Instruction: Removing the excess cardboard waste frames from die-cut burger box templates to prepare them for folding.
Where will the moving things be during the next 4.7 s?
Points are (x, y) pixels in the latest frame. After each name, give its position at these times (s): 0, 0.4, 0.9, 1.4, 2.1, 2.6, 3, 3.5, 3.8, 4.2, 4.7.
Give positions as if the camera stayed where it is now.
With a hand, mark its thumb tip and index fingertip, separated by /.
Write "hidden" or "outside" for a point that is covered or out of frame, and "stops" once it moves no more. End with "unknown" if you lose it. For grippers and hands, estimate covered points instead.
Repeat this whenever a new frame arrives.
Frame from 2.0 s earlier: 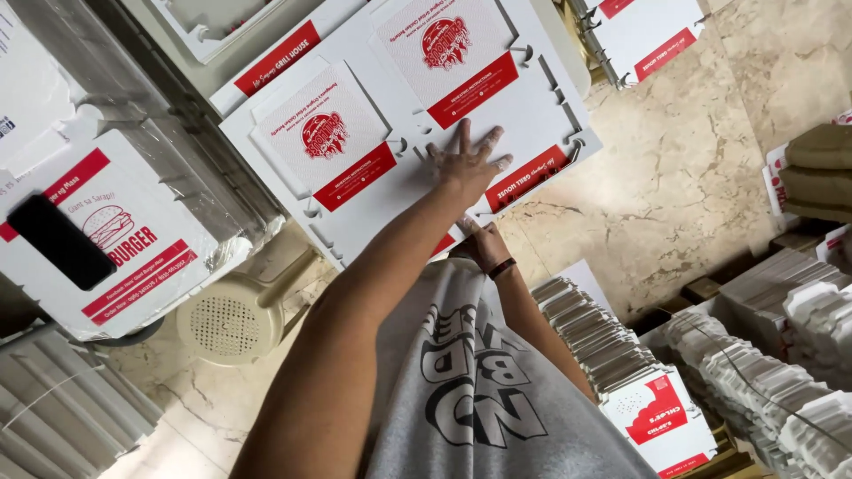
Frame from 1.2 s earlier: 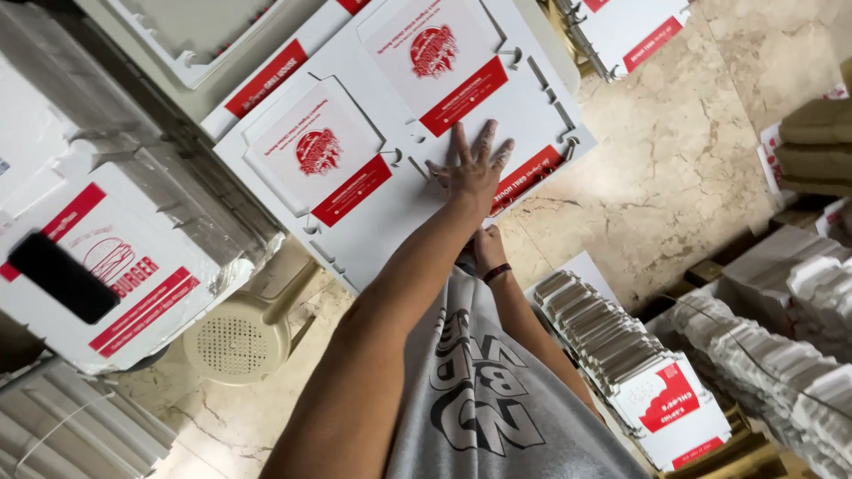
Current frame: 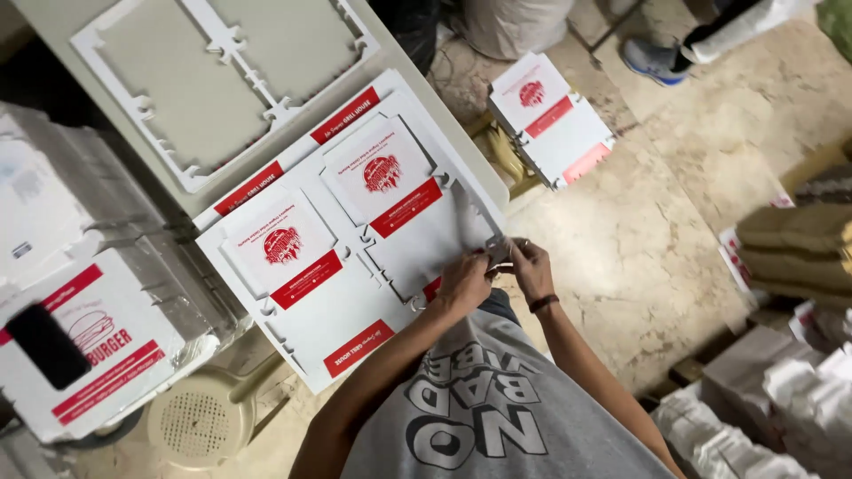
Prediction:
white and red die-cut box blanks: (407, 213) (408, 208) (406, 210) (415, 208) (450, 207) (632, 149) (590, 103) (555, 113) (552, 114) (547, 120) (547, 120)
white cardboard waste frame: (358, 246) (356, 243) (352, 249) (344, 252) (350, 250) (361, 238) (349, 244) (342, 248) (340, 243) (350, 246) (361, 234)
left hand: (497, 281)/(487, 268) (503, 267)/(492, 260) (474, 273)/(468, 270) (438, 289)/(431, 301) (445, 276)/(443, 268) (480, 268)/(451, 229) (483, 254)/(436, 223) (488, 265)/(438, 225) (492, 259)/(438, 218) (482, 241)/(439, 210) (309, 369)/(298, 380)
right hand: (509, 239)/(504, 243) (487, 250)/(475, 257) (480, 251)/(474, 255) (491, 241)/(496, 253) (533, 225)/(539, 229) (729, 169)/(732, 169) (664, 109)/(655, 109) (603, 138)/(610, 144) (600, 138)/(605, 143) (597, 143)/(598, 160) (513, 279)/(521, 306)

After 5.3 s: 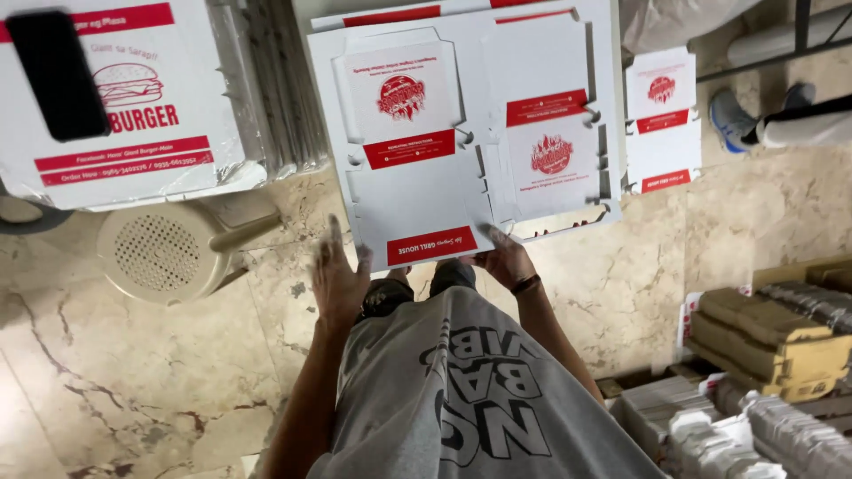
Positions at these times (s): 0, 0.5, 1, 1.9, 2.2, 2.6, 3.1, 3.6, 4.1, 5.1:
left hand: (378, 243)/(347, 212) (471, 218)/(448, 156) (465, 216)/(446, 155) (455, 227)/(460, 175) (469, 228)/(463, 176) (479, 231)/(461, 170) (468, 233)/(458, 172) (429, 230)/(467, 188) (427, 230)/(466, 192) (389, 228)/(439, 223)
right hand: (489, 228)/(476, 223) (476, 235)/(485, 232) (481, 229)/(479, 231) (480, 232)/(490, 240) (495, 236)/(495, 245) (490, 233)/(486, 247) (489, 238)/(485, 242) (452, 243)/(454, 270) (459, 236)/(459, 260) (379, 268)/(379, 277)

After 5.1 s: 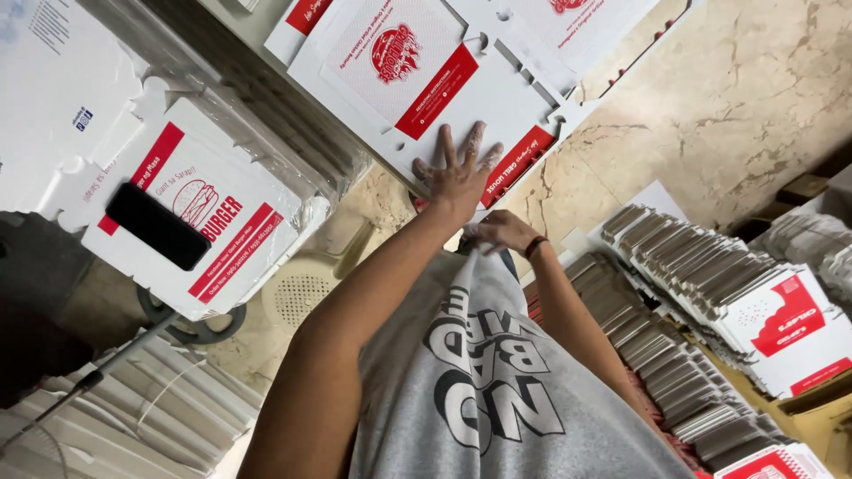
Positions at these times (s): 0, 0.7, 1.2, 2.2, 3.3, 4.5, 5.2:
white and red die-cut box blanks: (438, 93) (438, 92) (441, 88) (441, 96) (426, 113) stops
white cardboard waste frame: (494, 33) (492, 26) (495, 12) (510, 31) (492, 20) (492, 31) (509, 14)
left hand: (458, 185)/(501, 148) (454, 186)/(503, 152) (489, 175)/(515, 147) (459, 174)/(510, 138) (414, 158)/(373, 123) (392, 157)/(382, 144) (408, 150)/(395, 133)
right hand: (473, 224)/(479, 230) (463, 212)/(456, 225) (464, 186)/(475, 192) (495, 208)/(481, 233) outside outside outside

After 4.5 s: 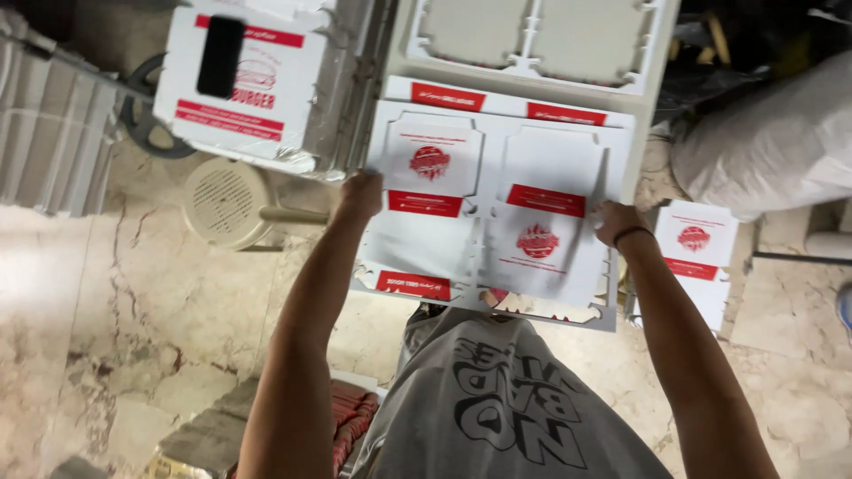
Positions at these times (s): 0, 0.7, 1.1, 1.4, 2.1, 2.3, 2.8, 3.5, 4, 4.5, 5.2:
white cardboard waste frame: (485, 213) (495, 215) (557, 175) (518, 212) (560, 41) outside outside outside stops
left hand: (374, 197)/(379, 185) (381, 201)/(388, 187) (371, 169)/(401, 140) (402, 208)/(415, 191) (402, 37)/(413, 24) outside outside outside outside outside outside
right hand: (599, 229)/(602, 211) (614, 234)/(610, 214) (739, 220)/(710, 180) (637, 242)/(630, 219) (725, 87)/(713, 65) (723, 14)/outside (683, 3)/outside (638, 21)/(643, 6) (636, 25)/(642, 9) (637, 24)/(650, 3) (636, 26)/(647, 4)

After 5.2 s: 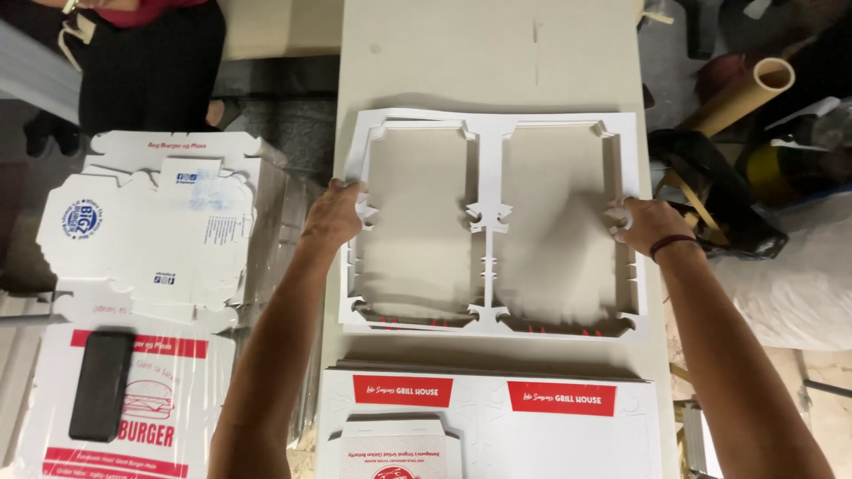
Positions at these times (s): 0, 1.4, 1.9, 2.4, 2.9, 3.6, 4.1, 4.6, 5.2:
white and red die-cut box blanks: (393, 455) (393, 455) (393, 455) (393, 455) outside outside outside outside outside
left hand: (350, 215)/(361, 193) (358, 224)/(369, 208) (358, 246)/(320, 189) outside outside outside outside outside unknown
right hand: (612, 236)/(617, 206) (612, 232)/(625, 206) (636, 252)/(666, 210) outside outside outside outside outside unknown

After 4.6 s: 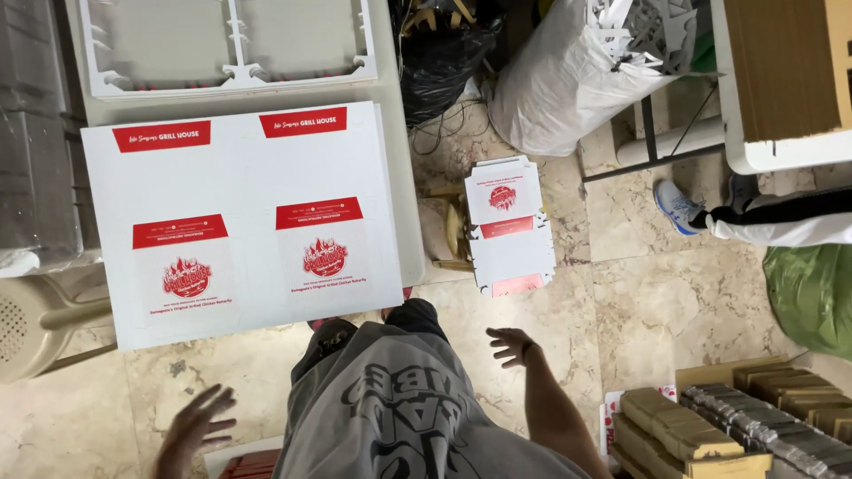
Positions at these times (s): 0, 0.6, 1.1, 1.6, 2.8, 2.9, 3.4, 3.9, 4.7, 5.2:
white and red printed cardboard sheets: (250, 224) (250, 224) (250, 224) (248, 237) (244, 236) (245, 238) (250, 279) (224, 299) (119, 233) (253, 279)

